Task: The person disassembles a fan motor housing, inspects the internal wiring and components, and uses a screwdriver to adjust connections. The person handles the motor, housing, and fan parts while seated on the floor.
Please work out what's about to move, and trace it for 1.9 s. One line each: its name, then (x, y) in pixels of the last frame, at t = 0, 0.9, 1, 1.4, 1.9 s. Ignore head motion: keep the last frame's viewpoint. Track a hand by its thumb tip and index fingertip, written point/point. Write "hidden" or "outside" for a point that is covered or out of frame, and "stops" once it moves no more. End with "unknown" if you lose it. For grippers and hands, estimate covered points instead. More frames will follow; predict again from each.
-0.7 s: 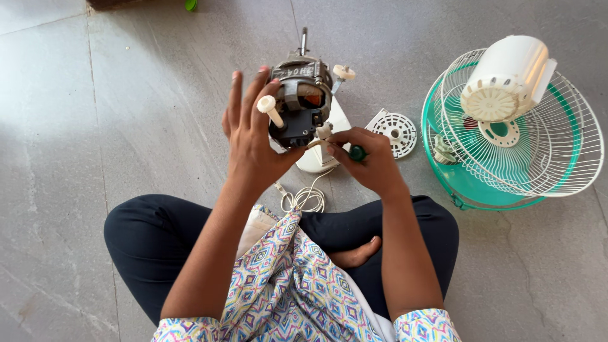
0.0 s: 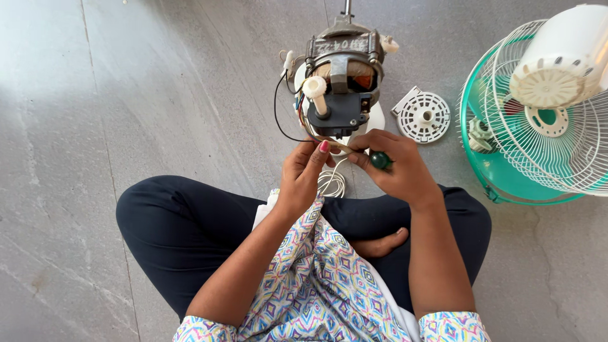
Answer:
left hand: (324, 147)/(335, 144) (334, 156)/(341, 150) (333, 159)/(340, 147) (343, 159)/(346, 151) (344, 163)/(346, 153)
right hand: (349, 160)/(353, 147) (353, 165)/(357, 155) (354, 166)/(358, 157) stops

